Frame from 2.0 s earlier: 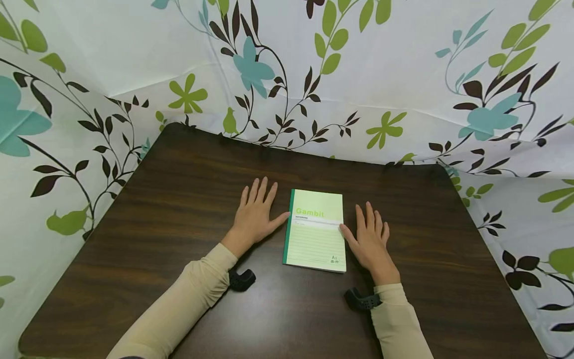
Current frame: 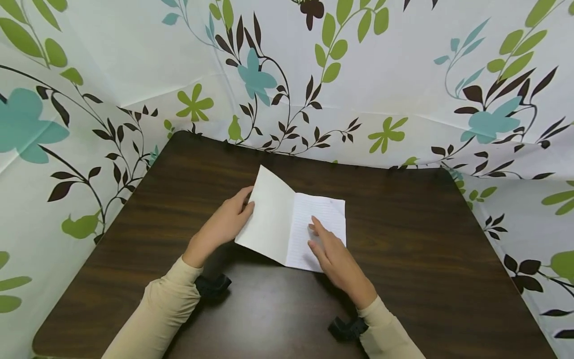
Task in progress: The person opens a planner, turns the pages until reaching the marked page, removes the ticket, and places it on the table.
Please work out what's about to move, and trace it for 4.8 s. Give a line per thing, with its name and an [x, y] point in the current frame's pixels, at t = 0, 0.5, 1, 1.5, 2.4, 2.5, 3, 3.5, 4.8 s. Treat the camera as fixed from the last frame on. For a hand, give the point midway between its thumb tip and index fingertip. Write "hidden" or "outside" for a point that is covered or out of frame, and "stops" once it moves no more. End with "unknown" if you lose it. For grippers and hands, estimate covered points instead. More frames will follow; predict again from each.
left hand: [250, 195] [237, 219] stops
right hand: [307, 233] [325, 225] [338, 207] [338, 205] [331, 205] [326, 204] [298, 225] [271, 238] [295, 225]

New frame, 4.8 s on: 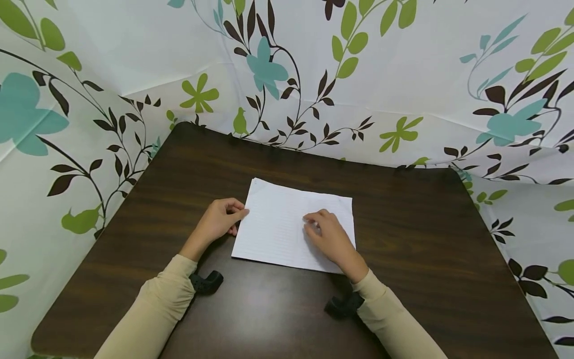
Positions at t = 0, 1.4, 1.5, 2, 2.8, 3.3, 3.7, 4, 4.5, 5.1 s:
right hand: [303, 225] [343, 209] [345, 206] [345, 206] [330, 218] [310, 225] [287, 239] [266, 252] [258, 252] [299, 226]

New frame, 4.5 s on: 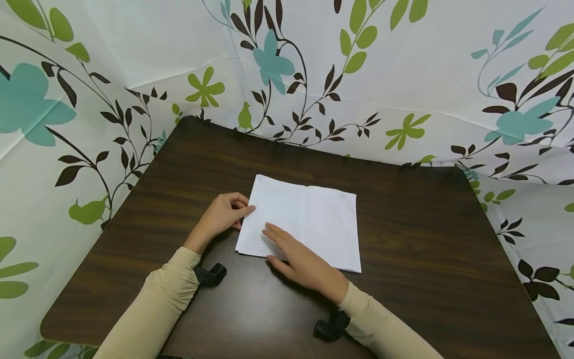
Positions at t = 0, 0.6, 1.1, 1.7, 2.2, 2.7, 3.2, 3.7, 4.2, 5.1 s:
right hand: [261, 247] [303, 222] [338, 207] [340, 209] [346, 202] [347, 204] [342, 205] [328, 215] [306, 230] [281, 243]

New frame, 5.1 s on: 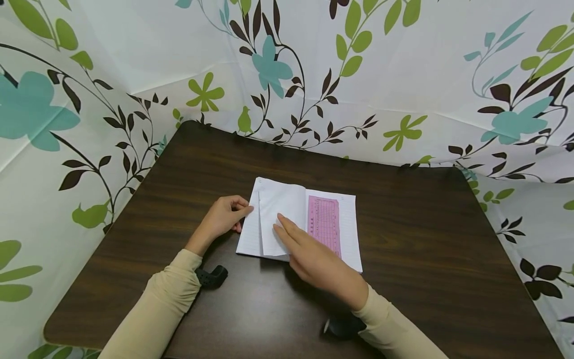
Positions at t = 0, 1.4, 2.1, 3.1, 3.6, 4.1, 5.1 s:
pink paper ticket: [325, 225] [325, 225] [326, 228] [379, 227] [393, 233] [395, 234] [399, 235]
right hand: [280, 244] [333, 209] [337, 219] [396, 218] [414, 228] unknown

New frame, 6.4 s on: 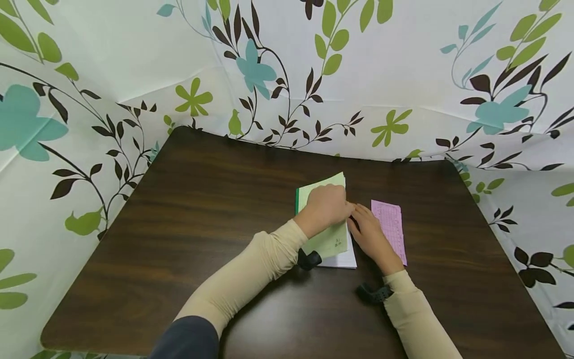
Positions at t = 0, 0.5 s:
left hand: [342, 210] [353, 221]
right hand: [347, 214] [359, 205]

